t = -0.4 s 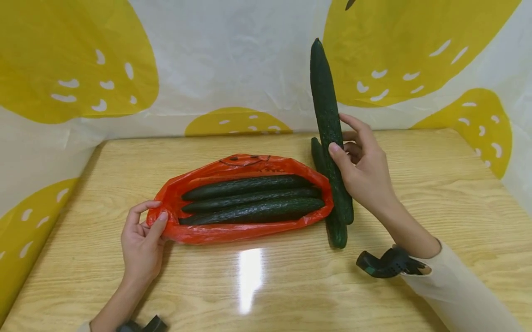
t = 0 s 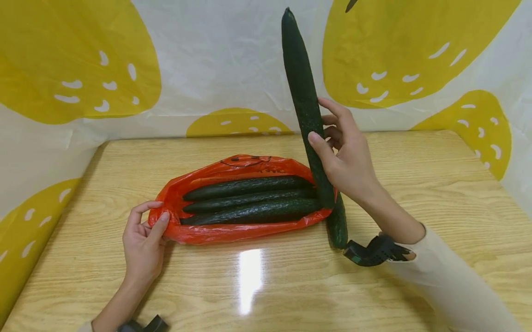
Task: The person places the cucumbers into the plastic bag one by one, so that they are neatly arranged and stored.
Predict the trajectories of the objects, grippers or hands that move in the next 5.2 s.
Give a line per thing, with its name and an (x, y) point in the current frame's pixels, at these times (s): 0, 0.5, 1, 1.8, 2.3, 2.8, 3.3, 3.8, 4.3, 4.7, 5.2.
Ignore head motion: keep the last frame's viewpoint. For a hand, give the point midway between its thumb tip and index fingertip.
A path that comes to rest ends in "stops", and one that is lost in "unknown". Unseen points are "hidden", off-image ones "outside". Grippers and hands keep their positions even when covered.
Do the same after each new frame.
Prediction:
long dark green cucumber: (308, 111) (270, 102) (258, 127) (243, 166) (246, 186) (249, 196) stops
right hand: (320, 117) (286, 118) (274, 136) (260, 172) (259, 187) (259, 196) (261, 195) (264, 192) (305, 167) (355, 159) (362, 171)

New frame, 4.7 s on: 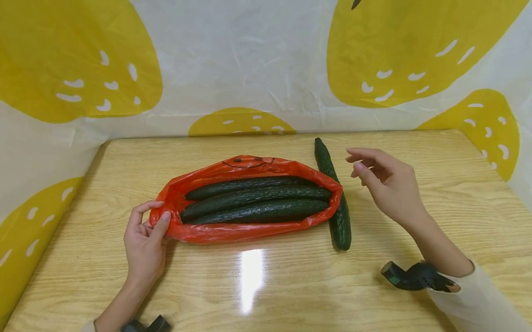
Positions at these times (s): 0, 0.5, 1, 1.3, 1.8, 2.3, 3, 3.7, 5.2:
bumpy dark green cucumber: (335, 192) (335, 192) (335, 192) (342, 193) (352, 192) (355, 192) (355, 192) (356, 193) (298, 128)
right hand: (358, 161) (366, 172) (346, 183) (349, 184) (357, 179) (353, 182) (350, 178) (351, 175) (303, 132)

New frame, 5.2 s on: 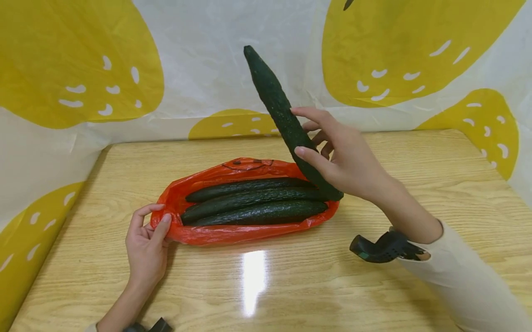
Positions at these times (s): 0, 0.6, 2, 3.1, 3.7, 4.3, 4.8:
bumpy dark green cucumber: (289, 127) (253, 136) (245, 174) (248, 182) (248, 184) stops
left hand: (169, 212) (168, 212) (167, 211) (162, 208) (169, 200) (174, 195) (176, 201)
right hand: (301, 133) (263, 137) (251, 177) (254, 184) (257, 186) stops

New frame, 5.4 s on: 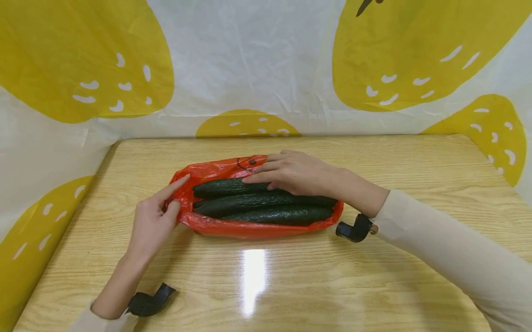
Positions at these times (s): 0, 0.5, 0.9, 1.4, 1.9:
right hand: (262, 186) (279, 177) (324, 204) (347, 218) (363, 206)

